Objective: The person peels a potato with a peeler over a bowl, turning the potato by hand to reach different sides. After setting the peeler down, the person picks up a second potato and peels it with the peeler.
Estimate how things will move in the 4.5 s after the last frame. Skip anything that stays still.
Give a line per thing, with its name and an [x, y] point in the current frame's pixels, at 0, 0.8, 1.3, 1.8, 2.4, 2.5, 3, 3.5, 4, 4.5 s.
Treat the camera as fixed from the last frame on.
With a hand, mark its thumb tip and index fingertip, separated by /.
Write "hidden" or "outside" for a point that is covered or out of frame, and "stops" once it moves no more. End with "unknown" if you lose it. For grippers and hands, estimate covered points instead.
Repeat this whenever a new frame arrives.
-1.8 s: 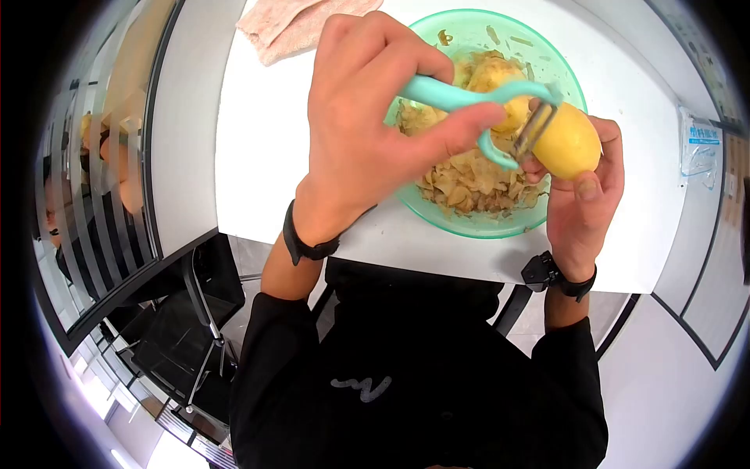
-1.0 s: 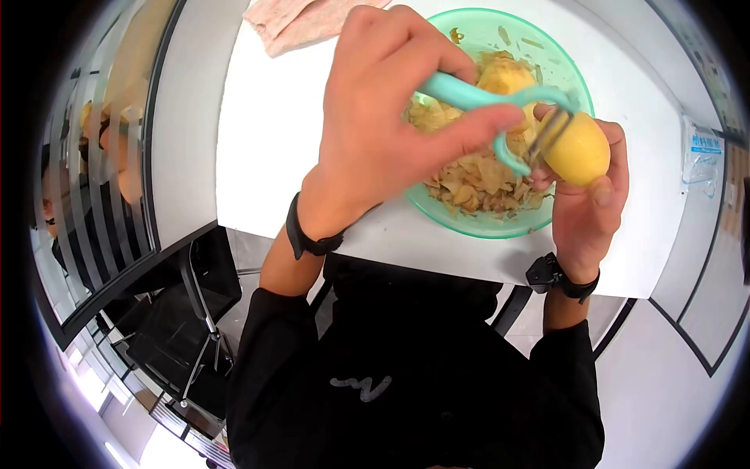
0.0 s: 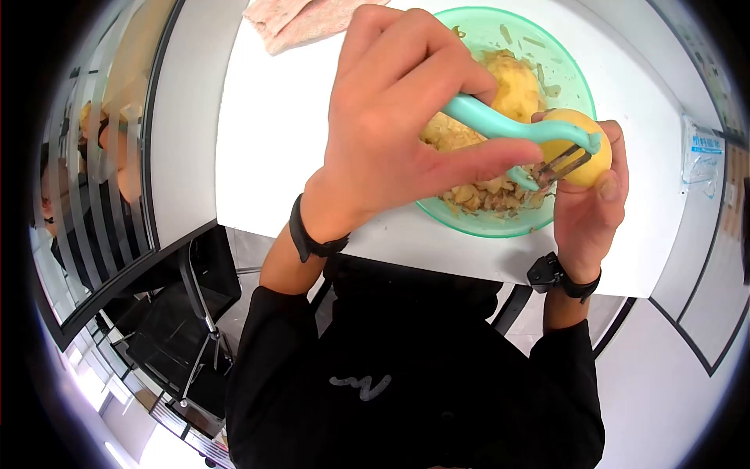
teal vegetable peeler: [512, 130] [513, 124] [496, 99] [496, 98] [511, 121] [516, 128] [516, 125] [500, 99] [514, 120] [504, 107]
left hand: [494, 140]/[481, 90] [498, 128]/[484, 93] [483, 108]/[460, 79] [481, 112]/[461, 78] [495, 130]/[476, 92] [497, 136]/[480, 95] [499, 131]/[484, 94] [490, 112]/[470, 80] [501, 126]/[481, 95] [492, 116]/[468, 87]
right hand: [606, 164]/[579, 122] [614, 172]/[577, 131] [626, 153]/[573, 108] [626, 152]/[567, 104] [628, 151]/[572, 112] [626, 155]/[572, 116] [627, 154]/[572, 115] [628, 163]/[575, 120] [612, 159]/[569, 103] [622, 154]/[575, 97]

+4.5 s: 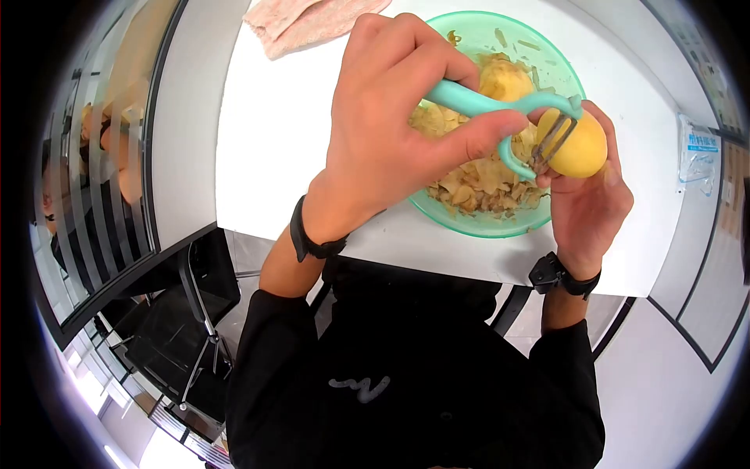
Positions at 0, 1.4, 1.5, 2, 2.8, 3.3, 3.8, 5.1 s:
teal vegetable peeler: [499, 109] [497, 113] [498, 113] [497, 110] [492, 107] [496, 115] [499, 124] [490, 120]
peeled yellow potato: [573, 143] [571, 149] [571, 148] [569, 142] [567, 139] [579, 141] [565, 145] [560, 152]
left hand: [487, 118]/[464, 89] [485, 116]/[462, 90] [485, 116]/[463, 91] [484, 119]/[464, 92] [483, 113]/[458, 87] [489, 122]/[461, 91] [492, 134]/[473, 99] [487, 134]/[467, 95]
right hand: [616, 152]/[569, 98] [620, 153]/[562, 104] [618, 154]/[563, 105] [607, 150]/[560, 98] [583, 158]/[560, 101] [624, 144]/[560, 90] [600, 149]/[558, 105] [601, 153]/[541, 110]

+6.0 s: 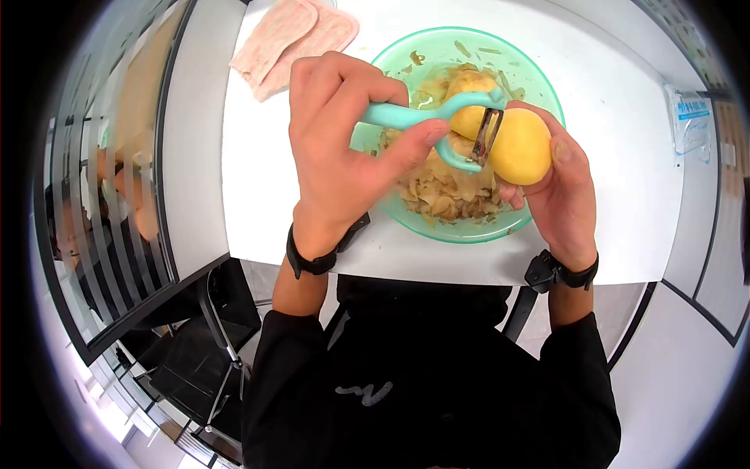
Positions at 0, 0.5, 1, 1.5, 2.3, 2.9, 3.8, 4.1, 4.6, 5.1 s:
teal vegetable peeler: [430, 117] [454, 141] [455, 143] [455, 147] [455, 148] [459, 153] [460, 153] [464, 158] [460, 146] [457, 141]
left hand: [434, 134]/[402, 105] [455, 152]/[416, 119] [453, 153]/[417, 119] [453, 156]/[417, 122] [442, 152]/[417, 123] [442, 157]/[421, 127] [434, 159]/[421, 129] [443, 159]/[427, 130] [444, 151]/[422, 123] [438, 144]/[417, 119]
right hand: [562, 130]/[498, 110] [563, 128]/[504, 106] [565, 128]/[505, 106] [565, 128]/[508, 106] [570, 128]/[511, 107] [567, 126]/[510, 107] [565, 128]/[509, 107] [567, 126]/[512, 107] [558, 136]/[517, 102] [557, 143]/[524, 102]

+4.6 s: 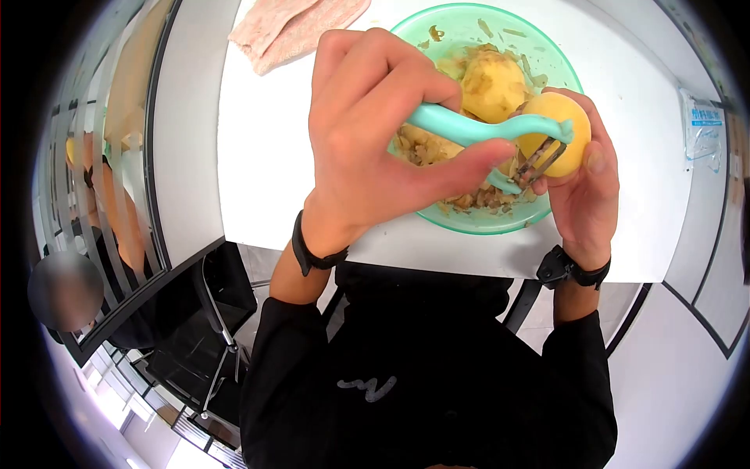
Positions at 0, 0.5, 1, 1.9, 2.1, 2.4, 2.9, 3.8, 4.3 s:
teal vegetable peeler: [486, 132] [483, 127] [461, 102] [466, 114] [480, 133] [476, 128] [478, 137] [462, 97] [459, 91]
peeled yellow potato: [555, 135] [558, 135] [555, 135] [549, 147] [549, 146] [547, 152] [546, 160] [550, 125] [554, 128]
left hand: [467, 137]/[446, 104] [461, 128]/[440, 99] [449, 112]/[426, 85] [403, 105]/[396, 82] [451, 132]/[439, 99] [450, 131]/[438, 97] [453, 140]/[442, 104] [452, 103]/[422, 82] [445, 95]/[419, 78]
right hand: [592, 133]/[544, 91] [591, 141]/[552, 91] [584, 153]/[552, 92] [593, 138]/[533, 108] [592, 136]/[532, 108] [591, 139]/[528, 111] [592, 139]/[522, 117] [544, 158]/[561, 84] [546, 166]/[562, 82]

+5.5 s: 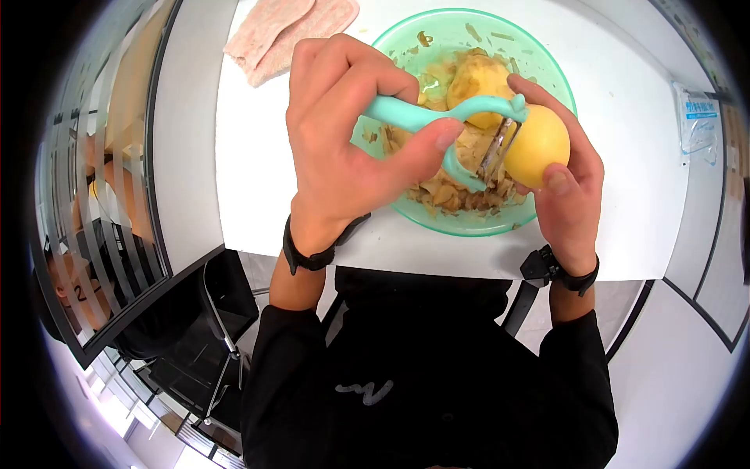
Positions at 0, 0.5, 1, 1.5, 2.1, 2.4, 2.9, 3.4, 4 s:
teal vegetable peeler: [443, 118] [442, 114] [452, 115] [453, 119] [449, 116] [449, 112] [456, 121] [442, 103] [447, 105]
left hand: [447, 128]/[403, 97] [429, 119]/[404, 96] [438, 122]/[414, 99] [436, 126]/[415, 99] [433, 120]/[412, 95] [430, 116]/[410, 95] [440, 123]/[419, 98] [432, 109]/[406, 91] [438, 108]/[407, 90]
right hand: [554, 171]/[518, 86] [551, 177]/[509, 97] [550, 171]/[507, 104] [547, 162]/[511, 95] [543, 169]/[510, 102] [544, 171]/[510, 107] [550, 158]/[508, 98] [580, 144]/[511, 98] [554, 145]/[516, 87]

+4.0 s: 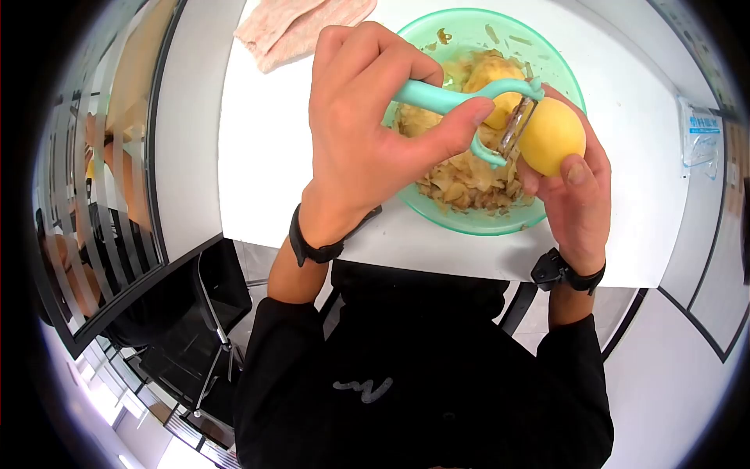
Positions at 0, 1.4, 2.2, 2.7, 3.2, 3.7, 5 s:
teal vegetable peeler: [466, 103] [454, 93] [427, 95] [436, 95] stops
left hand: [457, 105]/[428, 84] [443, 99]/[418, 77] [426, 83]/[419, 65] unknown
right hand: [570, 150]/[533, 91] [544, 159]/[538, 101] [552, 144]/[549, 84] [539, 159]/[544, 89] [538, 158]/[544, 89] [540, 160]/[543, 93] [552, 149]/[545, 89]

